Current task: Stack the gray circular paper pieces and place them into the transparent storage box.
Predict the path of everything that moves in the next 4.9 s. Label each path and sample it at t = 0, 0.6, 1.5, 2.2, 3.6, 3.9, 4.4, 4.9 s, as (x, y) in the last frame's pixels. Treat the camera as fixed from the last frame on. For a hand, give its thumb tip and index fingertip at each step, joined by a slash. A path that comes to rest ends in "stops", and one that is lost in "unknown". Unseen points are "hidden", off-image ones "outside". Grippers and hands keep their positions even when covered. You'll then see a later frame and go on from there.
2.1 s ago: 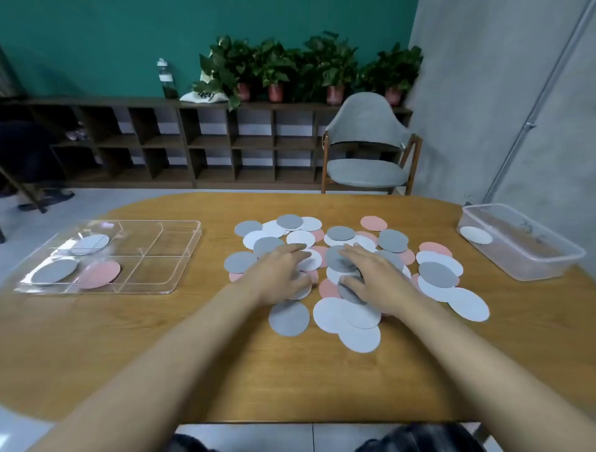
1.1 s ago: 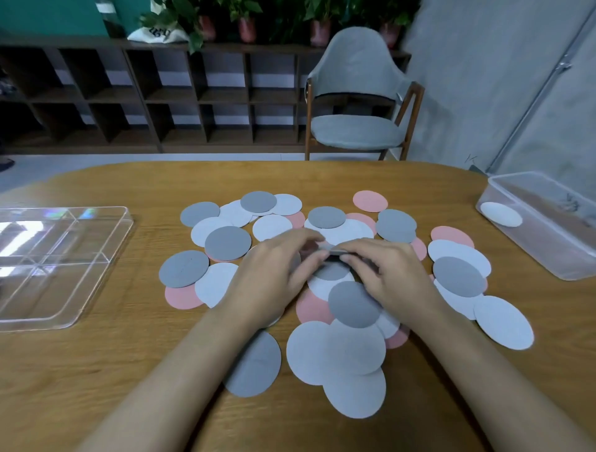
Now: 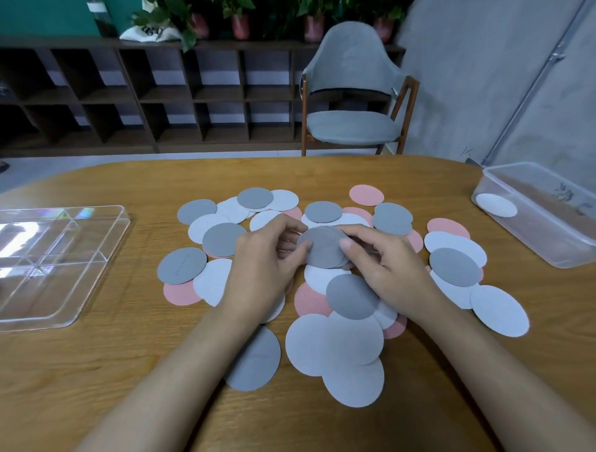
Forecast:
stack of gray paper circles: (325, 247) (342, 242) (335, 253) (378, 229) (346, 253) (340, 254) (302, 254) (280, 264)
gray paper circle: (352, 296) (351, 297) (335, 252) hidden hidden hidden hidden hidden
gray paper circle: hidden hidden hidden (407, 285) (346, 252) hidden hidden hidden
gray paper circle: (252, 358) (252, 358) (252, 358) (252, 358) (252, 358) (252, 358) (244, 362) (251, 323)
left hand: (305, 241)/(302, 233) (358, 322)/(352, 278) (318, 250)/(310, 240) (408, 304)/(401, 275) (327, 245)/(322, 240) (273, 285)/(274, 289) (263, 372)/(277, 326) (261, 317)/(243, 299)
right hand: (347, 242)/(331, 232) (360, 237)/(348, 223) (351, 246)/(335, 230) (396, 226)/(381, 213) (362, 246)/(347, 226) (356, 249)/(342, 230) (320, 248)/(306, 226) (303, 254)/(285, 238)

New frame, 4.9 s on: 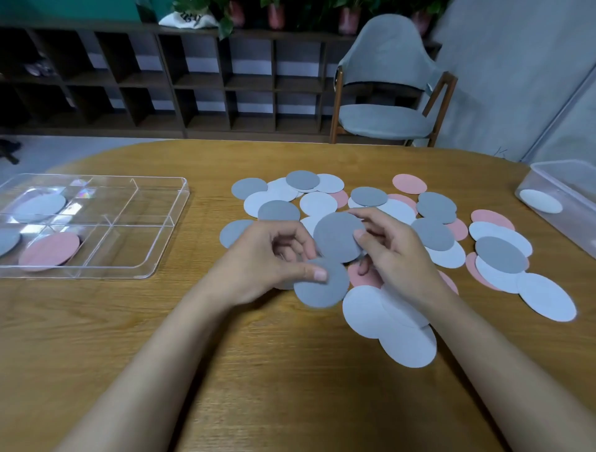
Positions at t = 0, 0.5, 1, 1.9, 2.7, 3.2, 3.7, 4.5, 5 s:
stack of gray paper circles: (339, 237) (336, 242) (326, 243) (340, 237) (333, 238) (344, 232) (347, 229) (328, 239) (346, 229)
gray paper circle: (321, 282) (325, 238) (328, 242) hidden hidden hidden hidden hidden hidden
gray paper circle: (238, 234) (238, 234) (238, 234) (256, 224) (332, 238) hidden hidden hidden hidden
gray paper circle: (278, 213) (278, 213) (278, 213) (278, 213) (278, 213) (281, 220) (302, 233) (327, 239) hidden
left hand: (328, 279)/(310, 262) (325, 241)/(312, 230) (327, 246)/(323, 241) (269, 213)/(268, 222) (321, 232)/(307, 232) (294, 232)/(280, 215) (289, 211)/(296, 207) (310, 218)/(314, 209) (286, 230)/(271, 205)
right hand: (361, 229)/(345, 213) (351, 227)/(328, 214) (342, 238)/(329, 206) (353, 236)/(341, 215) (349, 234)/(338, 211) (359, 228)/(349, 209) (365, 224)/(353, 201) (342, 239)/(331, 212) (358, 231)/(350, 205)

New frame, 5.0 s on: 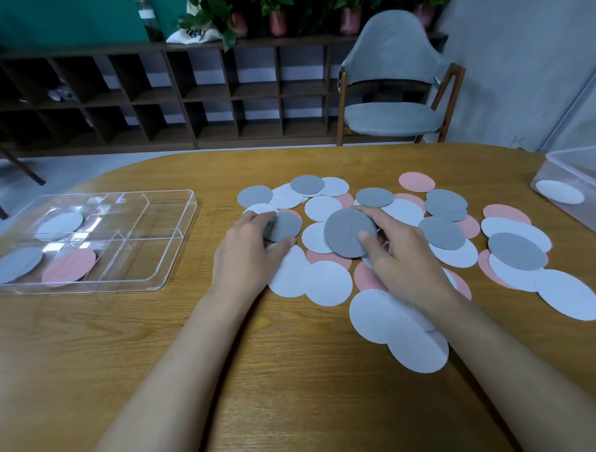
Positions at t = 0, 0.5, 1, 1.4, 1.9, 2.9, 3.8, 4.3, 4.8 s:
stack of gray paper circles: (350, 233) (346, 235) (353, 228) (336, 236) (351, 231) (355, 230) (361, 223) (350, 231) (372, 222)
gray paper circle: (283, 226) (281, 221) (317, 230) (336, 236) hidden hidden hidden hidden hidden
gray paper circle: (255, 197) (255, 197) (255, 197) (255, 197) (261, 196) (288, 196) (349, 226) (351, 234) hidden
left hand: (291, 237)/(275, 212) (283, 219)/(276, 225) (302, 230)/(306, 221) (321, 239)/(310, 228) (263, 207)/(267, 192) (277, 178)/(281, 186) (327, 219)/(322, 220) (332, 228)/(334, 217) (310, 194)/(306, 177)
right hand: (362, 234)/(353, 208) (359, 235)/(348, 210) (370, 227)/(356, 206) (355, 230)/(342, 210) (365, 231)/(355, 204) (370, 227)/(361, 209) (380, 222)/(360, 204) (362, 231)/(355, 206) (381, 222)/(381, 200)

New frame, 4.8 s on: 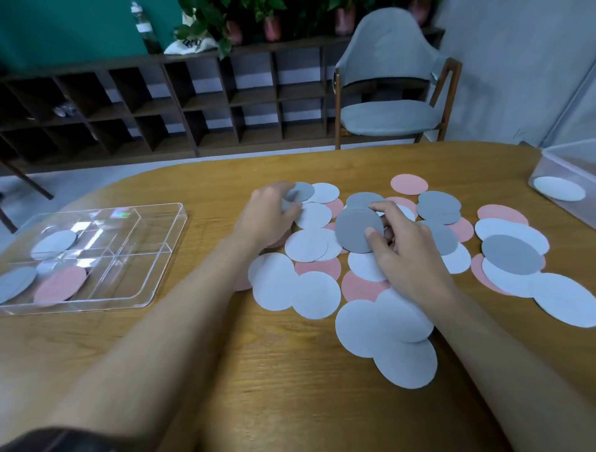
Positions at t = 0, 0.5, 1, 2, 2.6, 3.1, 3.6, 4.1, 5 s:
stack of gray paper circles: (359, 229) (357, 229) (362, 225) (370, 234) (437, 228) (439, 226) (429, 227) (404, 235) (468, 206)
gray paper circle: (298, 192) (304, 196) (321, 226) (369, 234) hidden hidden hidden hidden hidden
gray paper circle: (364, 201) (364, 201) (364, 201) (364, 201) (369, 203) (372, 205) (401, 230) (402, 235) hidden
left hand: (298, 202)/(294, 184) (294, 196)/(297, 196) (306, 224)/(315, 218) (339, 241)/(340, 218) (371, 208)/(366, 189) (370, 202)/(365, 209) (392, 226)/(390, 228) (395, 232)/(386, 234) (438, 263)/(440, 233)
right hand: (368, 229)/(367, 206) (367, 230)/(366, 207) (375, 222)/(373, 192) (377, 231)/(375, 212) (444, 228)/(447, 204) (450, 223)/(455, 199) (438, 226)/(439, 194) (426, 231)/(416, 197) (481, 210)/(484, 186)

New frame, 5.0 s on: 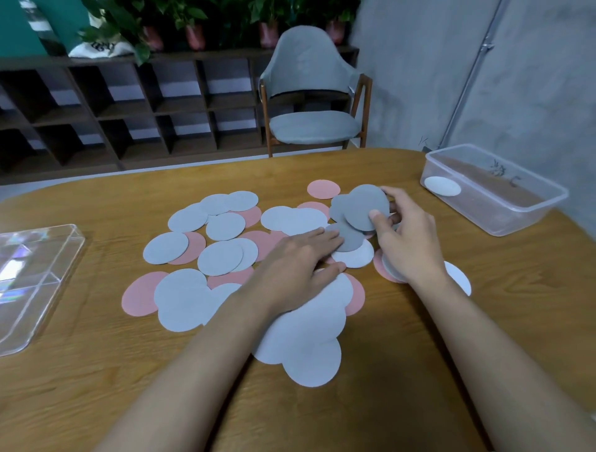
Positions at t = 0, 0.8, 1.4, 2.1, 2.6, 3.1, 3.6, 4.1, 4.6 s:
stack of gray paper circles: (366, 207) (342, 224) (322, 234) (437, 224) (436, 219) (413, 230) (401, 237) (414, 226) (413, 225)
gray paper circle: (344, 237) (316, 234) (321, 234) hidden hidden hidden hidden hidden hidden
gray paper circle: (411, 247) (411, 247) (411, 247) (411, 247) (416, 243) (402, 237) (401, 237) hidden hidden
pair of gray paper circles: (342, 208) (342, 208) (342, 208) (342, 208) (342, 208) (342, 208) (342, 208) (352, 209) (354, 210)
left hand: (343, 262)/(345, 233) (301, 233)/(304, 225) (308, 235)/(303, 213) (388, 255)/(387, 235) (413, 246)/(408, 247) (393, 234)/(383, 224) (392, 233)/(376, 225) (359, 226)/(355, 203) (360, 213)/(348, 216)
right hand: (376, 210)/(377, 188) (352, 225)/(339, 200) (331, 235)/(326, 203) (448, 227)/(445, 208) (447, 226)/(446, 206) (432, 232)/(421, 199) (416, 234)/(418, 196) (428, 231)/(422, 212) (427, 230)/(422, 211)

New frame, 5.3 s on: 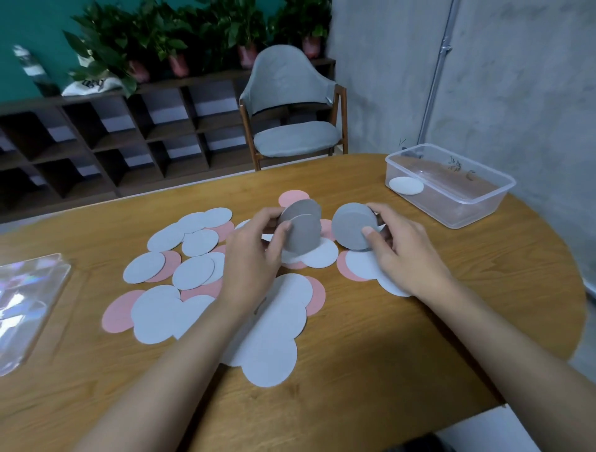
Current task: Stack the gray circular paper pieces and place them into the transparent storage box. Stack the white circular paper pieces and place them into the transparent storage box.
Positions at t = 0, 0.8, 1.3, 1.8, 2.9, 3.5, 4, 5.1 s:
stack of gray paper circles: (355, 226) (240, 252) (245, 252) (245, 256) (37, 324) outside outside outside
pair of gray paper circles: (301, 226) (259, 262) (264, 254) hidden hidden hidden hidden hidden
left hand: (286, 222)/(288, 216) (240, 249)/(232, 231) (246, 250)/(238, 232) (248, 261)/(236, 224) (84, 313)/(66, 298) outside outside outside
right hand: (368, 228)/(361, 209) (273, 244)/(257, 218) (264, 253)/(261, 214) (262, 257)/(259, 214) (115, 299)/(110, 274) outside outside outside

